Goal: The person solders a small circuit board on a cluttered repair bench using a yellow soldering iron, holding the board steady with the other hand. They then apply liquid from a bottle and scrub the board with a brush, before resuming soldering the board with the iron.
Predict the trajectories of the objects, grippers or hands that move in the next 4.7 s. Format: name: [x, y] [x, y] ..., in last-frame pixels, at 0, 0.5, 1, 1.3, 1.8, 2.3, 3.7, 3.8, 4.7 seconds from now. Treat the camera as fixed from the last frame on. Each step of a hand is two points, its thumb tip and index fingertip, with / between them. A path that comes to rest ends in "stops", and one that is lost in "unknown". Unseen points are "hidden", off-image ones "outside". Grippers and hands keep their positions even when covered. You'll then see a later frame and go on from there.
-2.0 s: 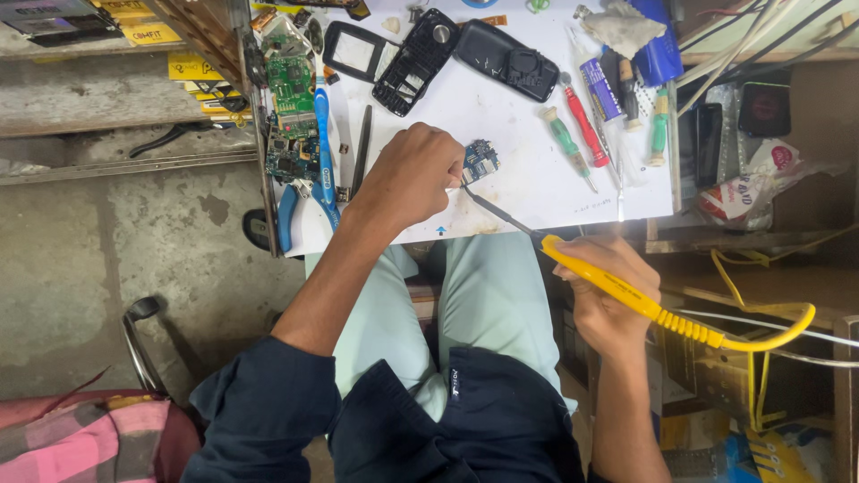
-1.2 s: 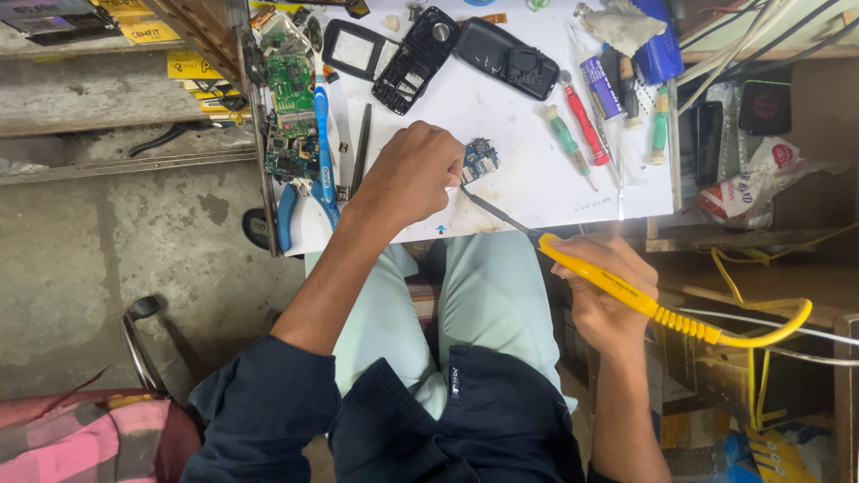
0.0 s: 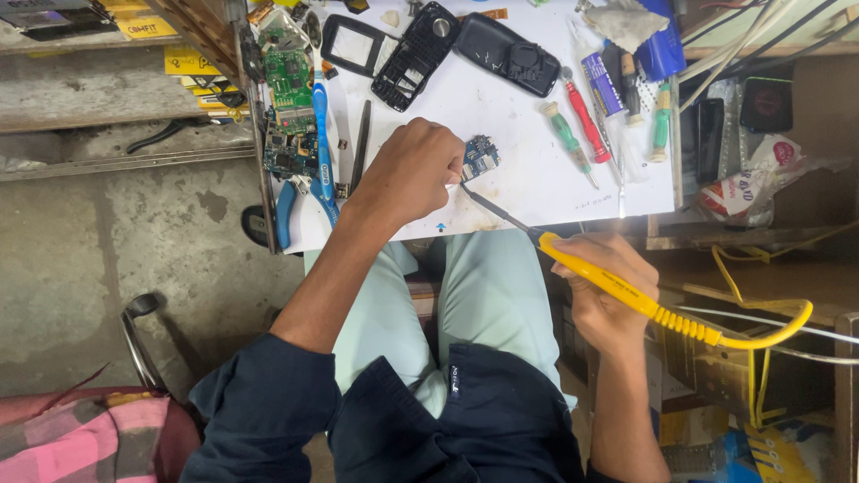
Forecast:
small blue circuit board: [478, 158] [478, 157] [477, 156] [477, 163] [476, 168] [471, 173] [464, 177] stops
left hand: [441, 178]/[444, 178] [440, 178]/[443, 179] [438, 178]/[443, 179] [438, 181]/[445, 181] [439, 185]/[446, 186] [437, 189]/[447, 187] [437, 200]/[447, 195] stops

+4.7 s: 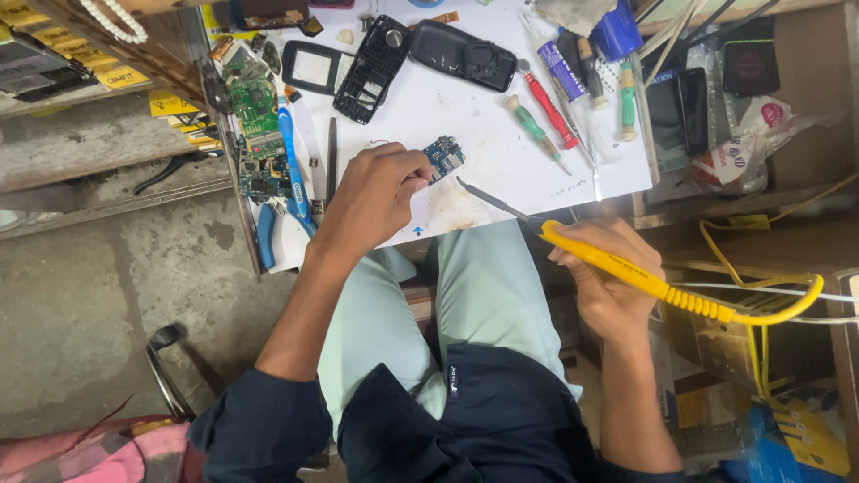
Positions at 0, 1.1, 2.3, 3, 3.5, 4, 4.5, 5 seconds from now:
yellow soldering iron: [601, 260] [580, 261] [569, 260] stops
right hand: [561, 246]/[565, 231] [542, 247]/[543, 230] [529, 246]/[528, 231] stops

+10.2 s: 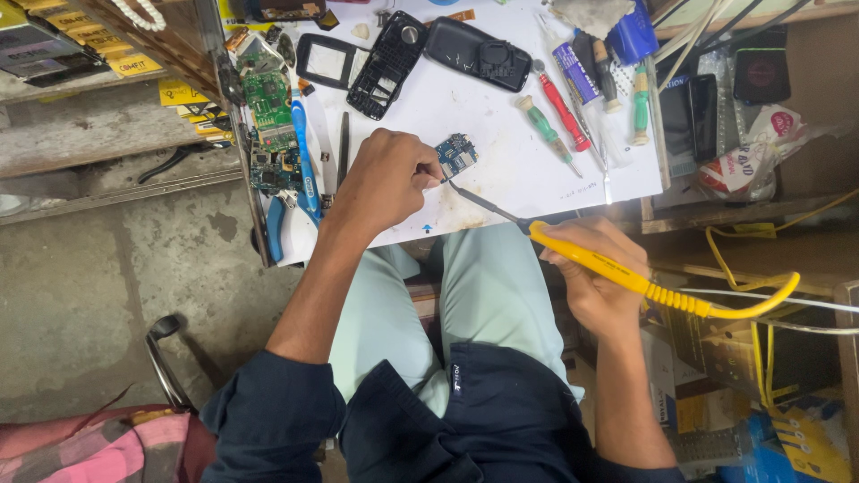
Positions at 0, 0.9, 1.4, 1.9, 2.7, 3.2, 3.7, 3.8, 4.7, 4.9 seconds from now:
yellow soldering iron: [589, 260] [626, 250] [626, 240] [631, 227] [624, 223] [620, 222] [612, 217] [611, 220] [597, 236] [594, 238]
small blue circuit board: [455, 154] [450, 161] [447, 164] [441, 166] [441, 182] [439, 185] [430, 189] [428, 193] [411, 212] [408, 214]
left hand: [426, 181]/[435, 176] [422, 180]/[426, 174] [414, 181]/[416, 175] [423, 193]/[422, 185] [412, 222]/[419, 219] [408, 226]/[417, 221] [401, 232]/[408, 227] [397, 234]/[403, 231] [376, 249]/[378, 245] [375, 252]/[375, 246]
right hand: [547, 246]/[548, 232] [592, 246]/[602, 222] [616, 243]/[622, 217] [639, 232]/[633, 205] [634, 228]/[623, 201] [632, 226]/[620, 201] [632, 226]/[613, 204] [629, 230]/[611, 207] [616, 245]/[596, 222] [613, 246]/[592, 225]

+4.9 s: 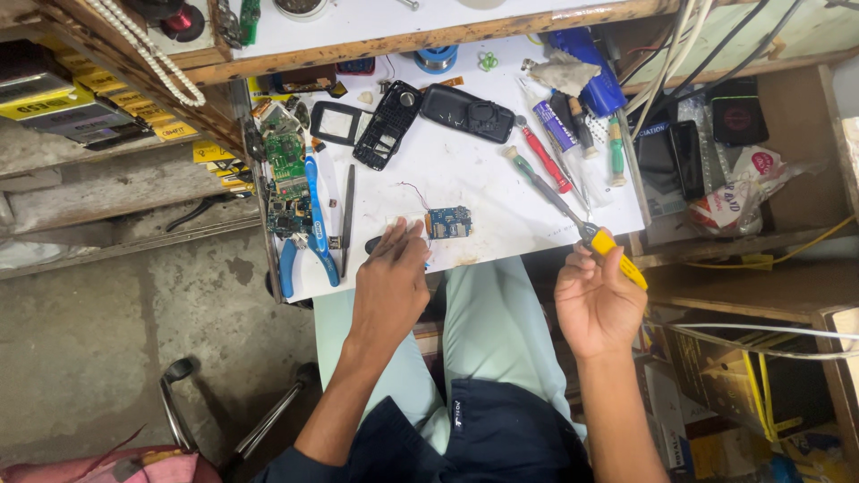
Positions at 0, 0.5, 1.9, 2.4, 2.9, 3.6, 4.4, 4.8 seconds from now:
yellow soldering iron: [605, 243] [595, 265] [570, 23] hidden hidden hidden hidden hidden
small blue circuit board: [447, 223] [425, 240] [215, 230] [258, 219] [274, 191] [301, 178] [273, 190] [242, 221]
left hand: [419, 255]/[419, 250] [398, 274]/[398, 274] [188, 269]/[189, 269] [228, 254]/[228, 255] [241, 226]/[242, 226] [267, 211]/[267, 207] [239, 231]/[237, 228] [205, 260]/[206, 259]
right hand: [622, 249]/[604, 232] [616, 274]/[592, 257] [603, 72]/[577, 51] unknown

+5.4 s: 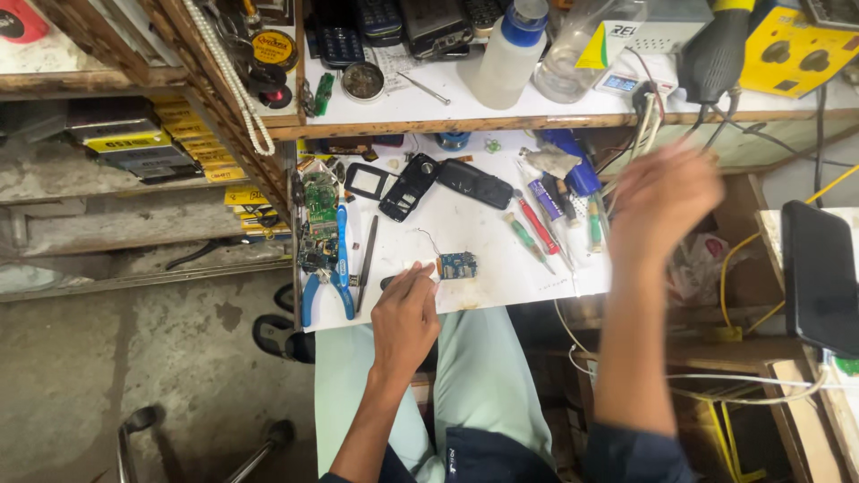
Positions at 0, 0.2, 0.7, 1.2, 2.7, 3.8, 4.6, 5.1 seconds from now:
small blue circuit board: [455, 266] [454, 261] [469, 251] [464, 246] [484, 232] stops
blue and white toothbrush: [342, 235] [342, 235] [342, 235] [342, 235] [327, 206] [414, 232] [452, 229] [453, 229]
clear spray bottle with yellow label: [580, 48] [580, 48] [580, 48] [580, 48] [580, 48] hidden [509, 248] [501, 235]
left hand: [430, 288]/[430, 288] [427, 285]/[429, 284] [440, 282]/[439, 280] [435, 280]/[435, 280] [346, 214]/[332, 198] [433, 233]/[425, 214] [476, 229]/[471, 205] [480, 232]/[475, 205]
right hand: [674, 147]/[658, 174] [494, 253]/[496, 244] [506, 310]/[506, 305] [532, 392]/[537, 365] [618, 152]/[631, 138] unknown

